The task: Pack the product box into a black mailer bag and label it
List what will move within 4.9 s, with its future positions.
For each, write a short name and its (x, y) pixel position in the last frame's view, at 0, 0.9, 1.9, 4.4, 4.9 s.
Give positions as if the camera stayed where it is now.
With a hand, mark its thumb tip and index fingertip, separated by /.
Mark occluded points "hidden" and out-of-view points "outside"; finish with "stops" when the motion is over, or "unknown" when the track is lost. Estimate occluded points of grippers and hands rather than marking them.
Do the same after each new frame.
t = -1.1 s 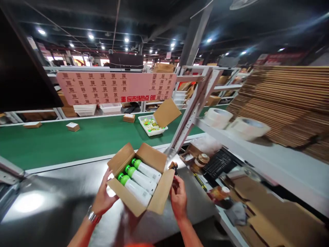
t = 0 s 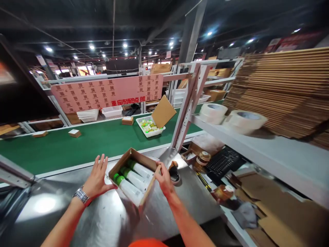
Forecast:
white printed product box: (133, 180) (134, 179) (135, 181) (136, 182) (139, 173)
white shipping label: (150, 152) (150, 152) (147, 159) (200, 136) hidden
left hand: (115, 185)/(110, 160) (117, 176)/(114, 155) (139, 180)/(130, 169) (141, 181)/(139, 167) (142, 188)/(130, 161)
right hand: (153, 171)/(154, 161) (158, 177)/(151, 166) (140, 157)/(139, 155) unknown

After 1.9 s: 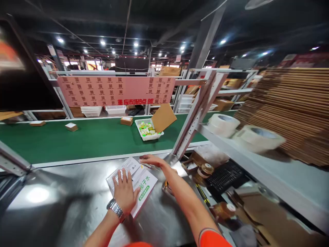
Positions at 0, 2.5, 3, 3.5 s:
white printed product box: (132, 185) (134, 187) (137, 178) (135, 189)
white shipping label: (148, 164) (208, 149) hidden hidden
left hand: (136, 185)/(129, 172) (139, 187)/(138, 171) (139, 195)/(129, 164) (135, 214)/(131, 183)

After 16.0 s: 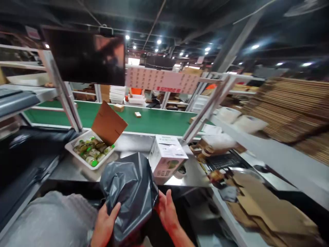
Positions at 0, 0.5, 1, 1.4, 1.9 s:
black plastic mailer bag: (130, 192) (173, 181) (177, 159) (158, 145) (158, 142)
right hand: (165, 189)/(149, 194) (195, 183)/(184, 179) (211, 158)/(201, 159) (175, 143)/(168, 147) (180, 145)/(177, 133)

